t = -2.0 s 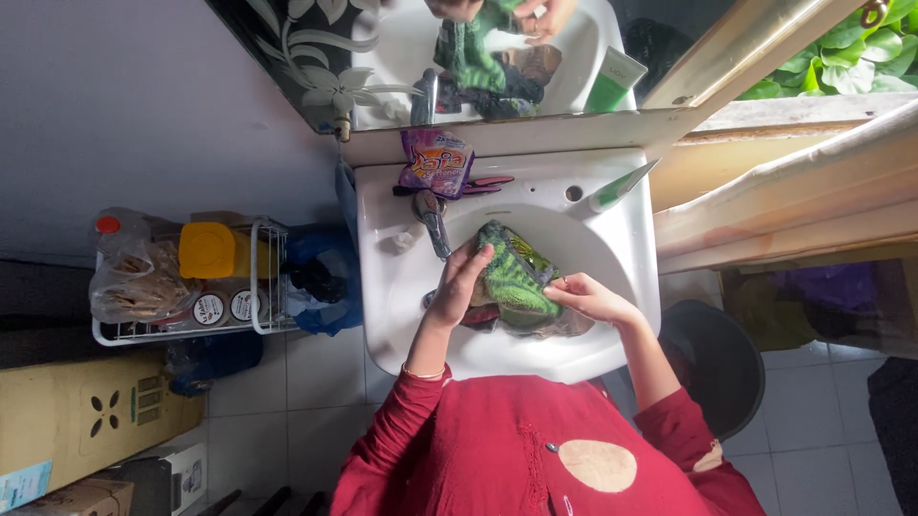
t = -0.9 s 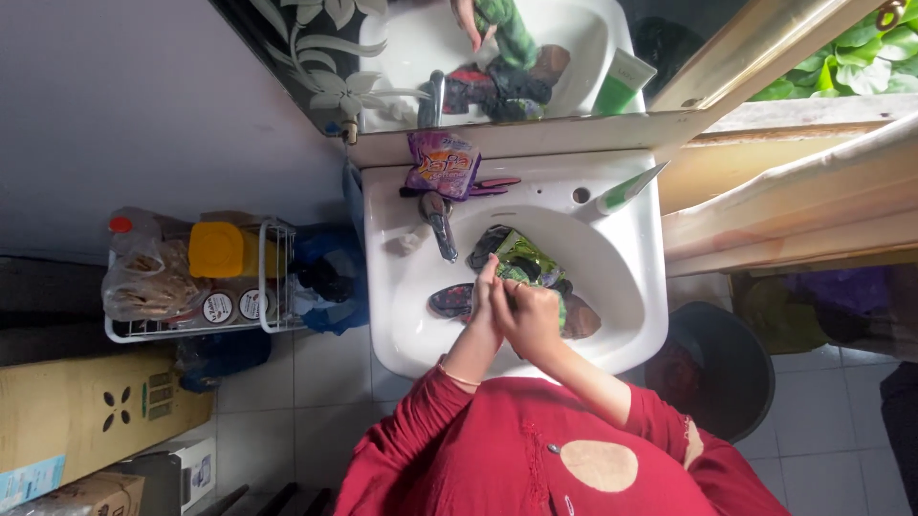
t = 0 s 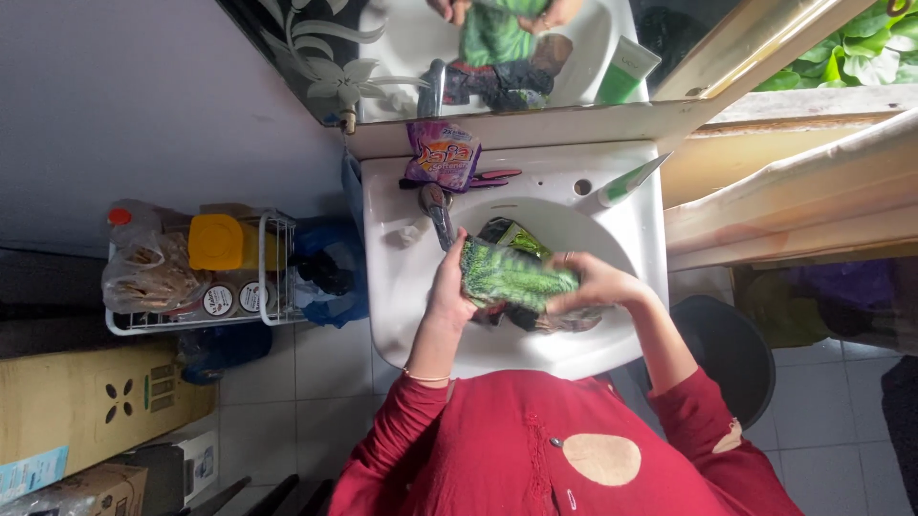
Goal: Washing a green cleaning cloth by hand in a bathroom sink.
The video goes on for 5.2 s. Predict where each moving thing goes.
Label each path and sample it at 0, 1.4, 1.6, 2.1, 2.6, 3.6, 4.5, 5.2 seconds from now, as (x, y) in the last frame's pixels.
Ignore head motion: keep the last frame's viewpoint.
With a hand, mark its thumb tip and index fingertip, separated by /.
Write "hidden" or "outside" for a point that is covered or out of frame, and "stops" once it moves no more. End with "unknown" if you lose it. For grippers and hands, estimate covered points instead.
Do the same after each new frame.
green patterned cloth: (514, 278) (515, 269) (516, 268) (532, 283) (553, 289) (545, 294) (536, 284) (530, 279)
left hand: (462, 231)/(490, 240) (509, 267)/(530, 265) (504, 267)/(521, 261) (510, 255)/(525, 259) (564, 304)/(565, 253) (527, 265)/(547, 259) (516, 262)/(539, 262) (503, 249)/(506, 266)
right hand: (549, 296)/(549, 261) (500, 275)/(520, 282) (502, 277)/(520, 285) (553, 251)/(544, 240) (546, 291)/(544, 269) (543, 225)/(548, 248) (552, 237)/(544, 234) (552, 245)/(547, 256)

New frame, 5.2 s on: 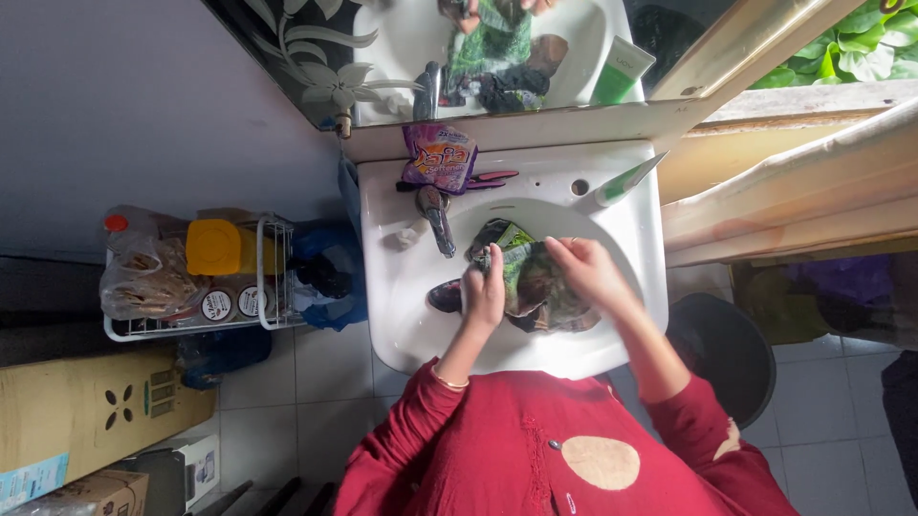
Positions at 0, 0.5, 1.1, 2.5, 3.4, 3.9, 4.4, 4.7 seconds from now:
green patterned cloth: (528, 278) (520, 267) (528, 294) (544, 271) (530, 262) (538, 274) (575, 260) (567, 270)
left hand: (500, 249)/(504, 266) (497, 257)/(516, 273) (515, 254)/(540, 251) (506, 259)/(502, 285) (511, 252)/(528, 263) (522, 240)/(542, 247) (521, 292)/(521, 299) (529, 288)/(528, 292)
right hand: (549, 244)/(544, 255) (501, 267)/(514, 285) (525, 227)/(529, 237) (583, 227)/(560, 240) (511, 264)/(524, 283) (545, 252)/(544, 229) (590, 233)/(578, 223) (593, 221)/(587, 211)

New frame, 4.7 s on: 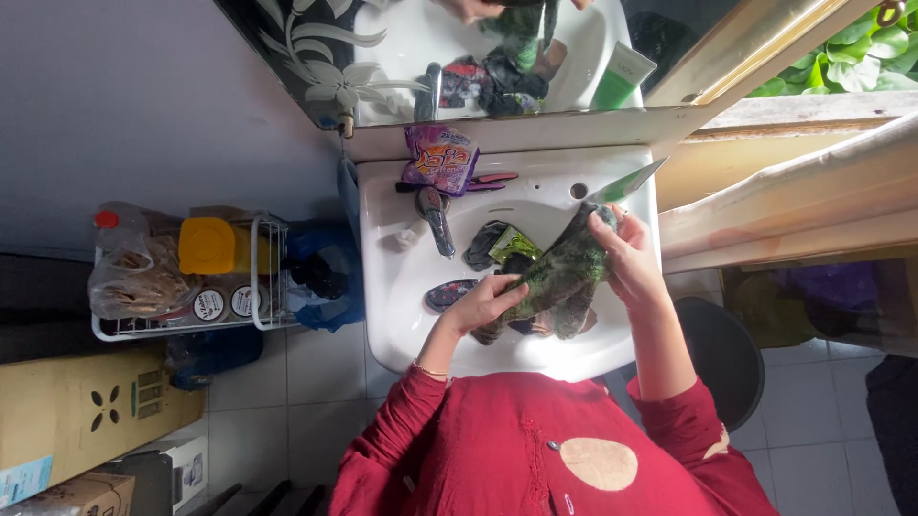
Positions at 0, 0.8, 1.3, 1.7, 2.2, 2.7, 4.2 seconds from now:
green patterned cloth: (565, 269) (520, 282) (518, 298) (505, 277) (541, 267) (523, 274) (537, 270)
left hand: (527, 288)/(526, 291) (497, 274)/(520, 269) (503, 276)/(522, 277) (481, 245)/(510, 244) (515, 282)/(530, 280) (498, 254)/(523, 249) (547, 285)/(542, 249)
right hand: (592, 221)/(586, 210) (511, 252)/(523, 264) (525, 218)/(536, 231) (538, 296)/(533, 263) (560, 237)/(547, 230) (503, 249)/(515, 258) (542, 297)/(534, 215)

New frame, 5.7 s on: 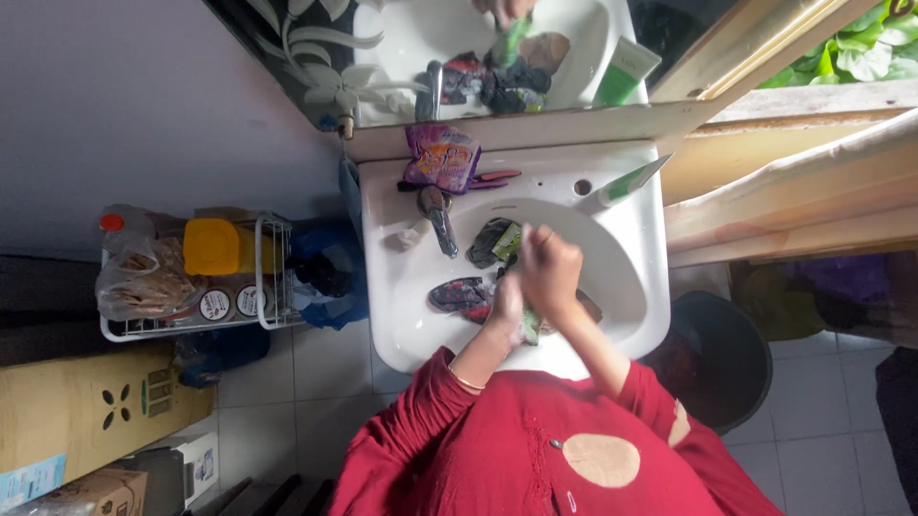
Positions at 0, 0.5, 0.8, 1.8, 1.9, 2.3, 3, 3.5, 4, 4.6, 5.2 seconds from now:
green patterned cloth: (528, 304) (522, 298) (511, 281) (537, 268) (526, 260) (519, 264) (528, 277) (532, 286) (557, 268) (524, 297) (502, 262)
left hand: (514, 259)/(542, 255) (509, 255)/(534, 253) (515, 267)/(532, 263) (527, 256)/(535, 237) (510, 251)/(528, 256) (500, 250)/(520, 244) (512, 245)/(536, 244) (535, 243)/(534, 259) (512, 273)/(518, 279) (507, 258)/(532, 248) (486, 245)/(503, 246)
right hand: (522, 230)/(535, 252) (517, 221)/(532, 240) (523, 255)/(519, 220) (532, 219)/(538, 245) (515, 236)/(528, 258) (504, 258)/(522, 279) (532, 229)/(540, 243) (532, 276)/(525, 258) (602, 204)/(583, 215) (522, 214)/(529, 232) (488, 270)/(492, 265)

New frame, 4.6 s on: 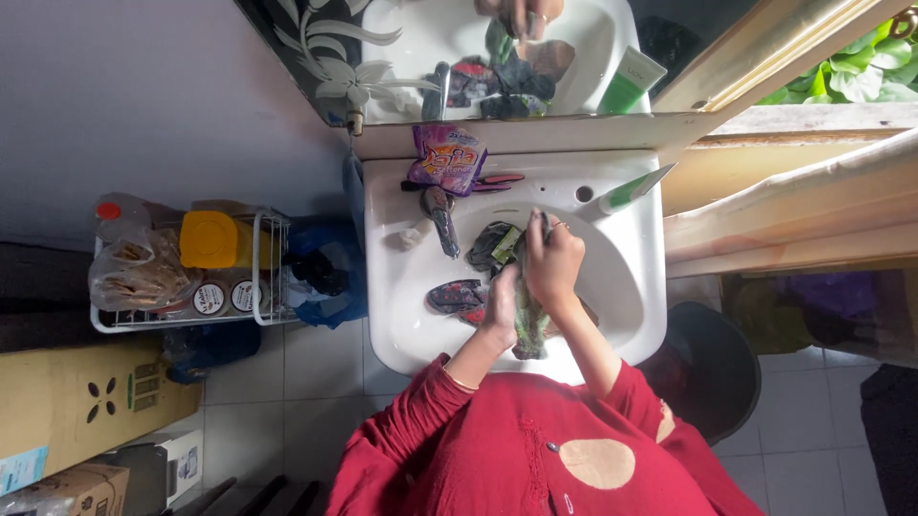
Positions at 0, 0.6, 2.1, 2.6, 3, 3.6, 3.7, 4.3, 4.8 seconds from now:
green patterned cloth: (529, 301) (508, 265) (540, 269) (531, 271) (497, 274) (514, 288) (513, 282) (508, 289) (516, 283)
left hand: (513, 261)/(538, 252) (491, 249)/(509, 250) (528, 328)/(545, 295) (481, 274)/(491, 266) (438, 269)/(464, 253) (507, 263)/(521, 274) (502, 253)/(501, 283) (492, 242)/(503, 254) (495, 256)/(516, 254)
right hand: (531, 218)/(536, 236) (494, 273)/(499, 268) (557, 244)/(540, 243) (596, 245)/(578, 246) (570, 320)/(548, 292) (542, 250)/(533, 248) (555, 245)/(550, 250) (548, 265)/(555, 269) (504, 252)/(520, 267)

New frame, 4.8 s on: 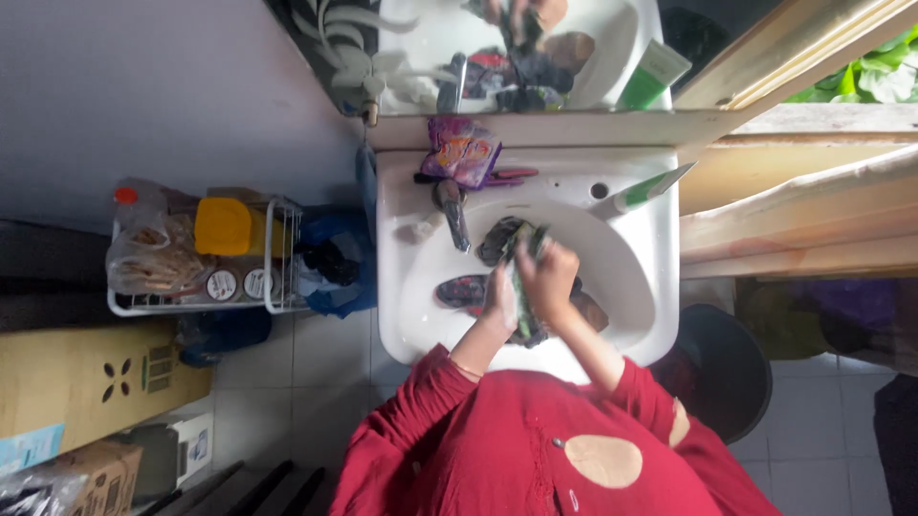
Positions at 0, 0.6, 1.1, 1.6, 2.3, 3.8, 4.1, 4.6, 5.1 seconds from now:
left hand: (503, 252)/(524, 251) (511, 253)/(528, 262) (510, 257)/(531, 251) (514, 250)/(534, 251) (497, 234)/(524, 224) (514, 252)/(532, 260) (510, 254)/(534, 265) (532, 262)/(545, 258) (509, 294)/(511, 275)
right hand: (513, 248)/(528, 264) (504, 266)/(520, 280) (525, 230)/(539, 254) (503, 267)/(520, 283) (543, 274)/(532, 249) (508, 275)/(518, 275) (538, 239)/(549, 247) (556, 320)/(561, 223) (546, 266)/(536, 248)

